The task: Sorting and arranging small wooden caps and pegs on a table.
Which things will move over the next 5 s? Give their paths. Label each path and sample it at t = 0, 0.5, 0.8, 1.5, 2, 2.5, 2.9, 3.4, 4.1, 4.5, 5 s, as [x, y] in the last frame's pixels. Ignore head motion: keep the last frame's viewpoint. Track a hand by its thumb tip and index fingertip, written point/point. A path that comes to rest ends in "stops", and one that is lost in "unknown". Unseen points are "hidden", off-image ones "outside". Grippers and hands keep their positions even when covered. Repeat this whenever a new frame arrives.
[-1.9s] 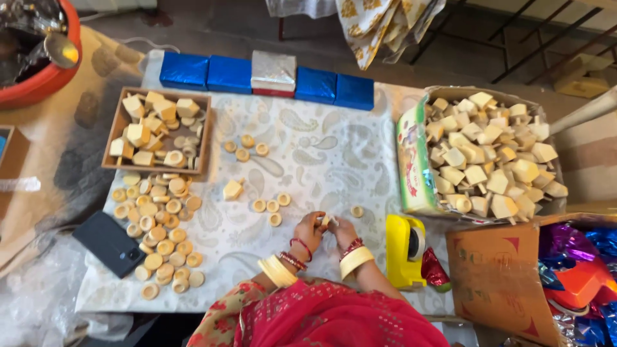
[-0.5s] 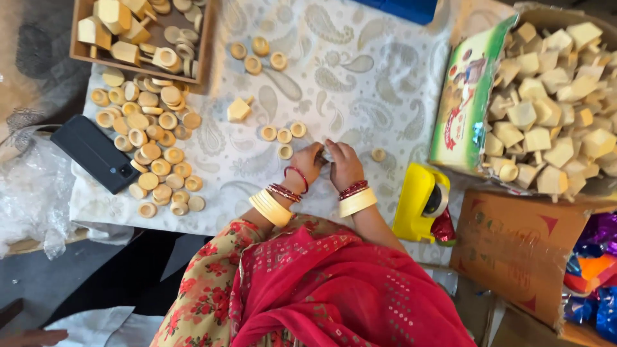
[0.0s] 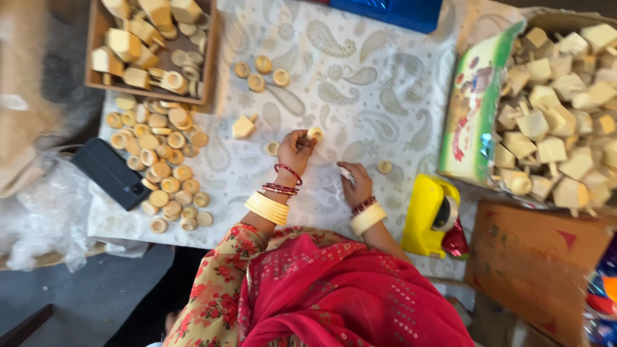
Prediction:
small white cloth: [345, 173] [339, 176] [339, 174] [336, 173] [339, 174] [348, 161] [343, 176] [352, 178] [348, 175] [353, 181] [350, 183]
round wooden cap: [314, 134] [261, 61] stops
round wooden cap: [385, 167] [385, 167] [385, 167] [385, 167] [385, 167] [356, 170] [334, 172] [338, 172] [344, 173] [343, 175] [341, 179]
left hand: [314, 141]/[310, 134] [256, 69]/[252, 56] [265, 58]/[268, 50] [276, 80]/[277, 74] [310, 155]/[314, 144] [311, 170]/[312, 165] [332, 189]/[335, 168] [334, 177]/[338, 163] [334, 178]/[339, 166] [338, 187]/[345, 171] [336, 179]/[339, 169]
right hand: [344, 175]/[341, 162] [341, 175]/[338, 163] [340, 176]/[337, 163] [338, 177]/[334, 165] [342, 174]/[342, 162] [353, 180]/[348, 162] [338, 170]/[338, 165] [346, 172]/[351, 171] [347, 179]/[347, 161] [357, 186]/[353, 168] [351, 192]/[350, 164]

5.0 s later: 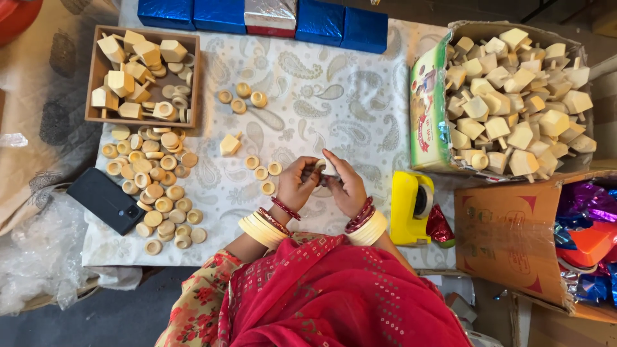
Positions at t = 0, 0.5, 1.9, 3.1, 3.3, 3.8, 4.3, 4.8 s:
small white cloth: [329, 170] [338, 176] [318, 174] stops
round wooden cap: [320, 166] [329, 170] [301, 148] hidden hidden hidden [260, 87] [259, 91]
left hand: [317, 172]/[318, 163] [325, 176]/[325, 167] [294, 154]/[295, 145] [208, 90]/[206, 88] [209, 91]/[207, 92] [216, 90]/[213, 89] [253, 101]/[258, 84] [253, 105]/[260, 91]
right hand: [330, 178]/[327, 153] [334, 174]/[333, 163] [325, 170]/[323, 162] [320, 175]/[318, 170] stops

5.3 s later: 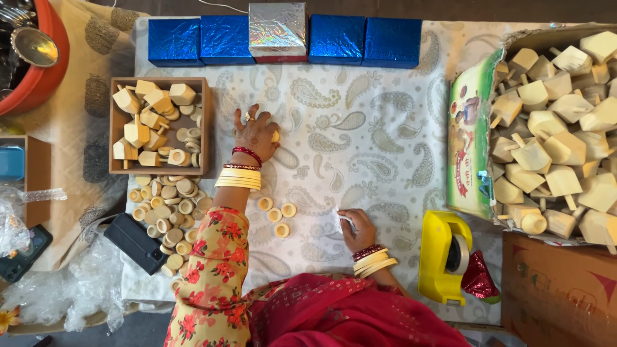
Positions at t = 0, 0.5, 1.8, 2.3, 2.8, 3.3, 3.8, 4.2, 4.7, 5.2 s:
small white cloth: [341, 221] [345, 215] [294, 225] [315, 230] [313, 233] [319, 233] [321, 228] [329, 223] [316, 213] [311, 203]
round wooden cap: [275, 137] [270, 149] stops
round wooden cap: [265, 203] hidden hidden [295, 210] [299, 210] hidden hidden hidden hidden [272, 204]
left hand: [278, 147]/[277, 128] [299, 179]/[287, 159] [305, 229]/[290, 204] [307, 237]/[308, 221] [309, 235]/[311, 216] [317, 238]/[320, 219] [318, 236]/[317, 218] [313, 229]/[315, 216] [305, 233]/[299, 206] [304, 225]/[300, 205]
right hand: [344, 219]/[342, 213] [344, 215]/[341, 210] [309, 227]/[299, 218] [323, 230]/[317, 226] [323, 231]/[314, 226] [323, 237]/[318, 232] [331, 235]/[321, 220] [330, 226]/[329, 219] [321, 228]/[312, 214] [316, 219]/[305, 202]

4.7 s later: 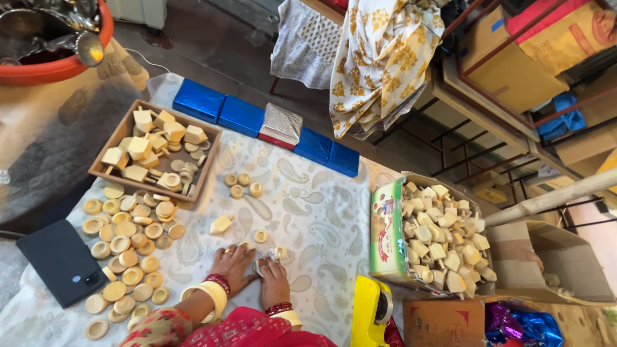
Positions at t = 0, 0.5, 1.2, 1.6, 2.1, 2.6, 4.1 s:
small white cloth: [264, 259] [260, 250] [255, 256] [263, 257] [274, 253] [278, 248] [280, 262]
round wooden cap: hidden hidden hidden [258, 248] [266, 251] hidden [273, 257]
left hand: [253, 275]/[252, 248] [249, 270]/[251, 249] [250, 263]/[252, 255] [255, 256]/[255, 252] [269, 258]/[262, 256] [274, 249]/[270, 246] [271, 259]/[271, 256]
right hand: [264, 276]/[261, 259] [259, 267]/[254, 249] [262, 264]/[257, 249] [265, 251]/[262, 245] [277, 251]/[276, 244] [286, 248]/[283, 240] [280, 257]/[282, 250]

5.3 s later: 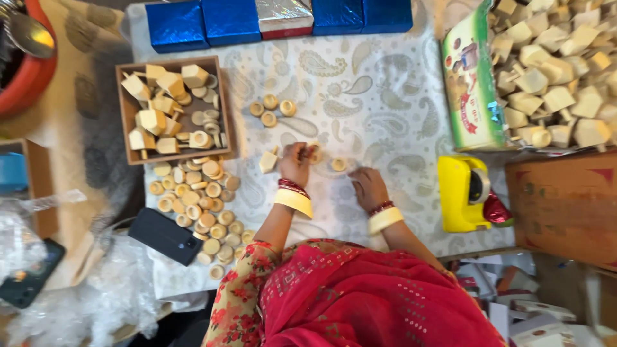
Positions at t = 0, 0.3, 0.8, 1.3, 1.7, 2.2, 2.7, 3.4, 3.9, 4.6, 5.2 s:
small white cloth: [353, 176] [351, 180] [353, 178] [351, 177] [350, 178] [349, 178] [340, 175] [349, 175] [336, 175] [338, 177] [362, 184]
round wooden cap: [310, 152] [259, 144] [256, 133] [252, 122] stops
left hand: [307, 152]/[307, 147] [259, 142]/[255, 137] [257, 137]/[244, 127] [260, 127]/[245, 120] [286, 140]/[279, 131] [338, 180]/[339, 164] [339, 182]/[338, 165] [335, 183]/[334, 165] [338, 184]/[333, 167] [340, 186]/[334, 168] [342, 181]/[339, 165]
right hand: [356, 179]/[353, 173] [357, 184]/[352, 178] [358, 182]/[352, 176] [356, 182]/[350, 175] [355, 183]/[349, 176] [355, 181]/[349, 174] [349, 177]/[343, 169] [348, 179]/[345, 173] [350, 180]/[341, 175] [349, 182]/[343, 175] [368, 186]/[360, 181]

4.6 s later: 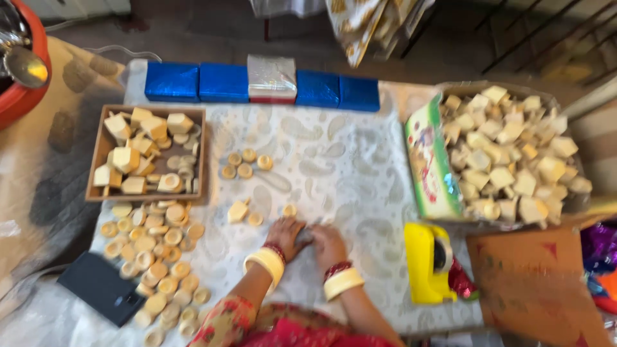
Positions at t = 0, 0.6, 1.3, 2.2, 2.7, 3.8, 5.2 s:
small white cloth: [306, 236] [329, 246] [297, 226] [298, 230] [306, 235] [326, 235] [313, 223]
round wooden cap: hidden [307, 232] hidden hidden [298, 224] [299, 224] [308, 210]
left hand: [307, 245]/[303, 227] [310, 241]/[308, 224] [296, 241]/[289, 214] [298, 243]/[291, 216] [298, 241]/[293, 218] [301, 228]/[294, 220] [308, 217]/[302, 215]
right hand: [317, 242]/[311, 234] [334, 248]/[327, 241] [306, 234]/[295, 218] [300, 232]/[298, 218] [310, 233]/[302, 229] [321, 237]/[320, 231] [312, 215]/[307, 205]

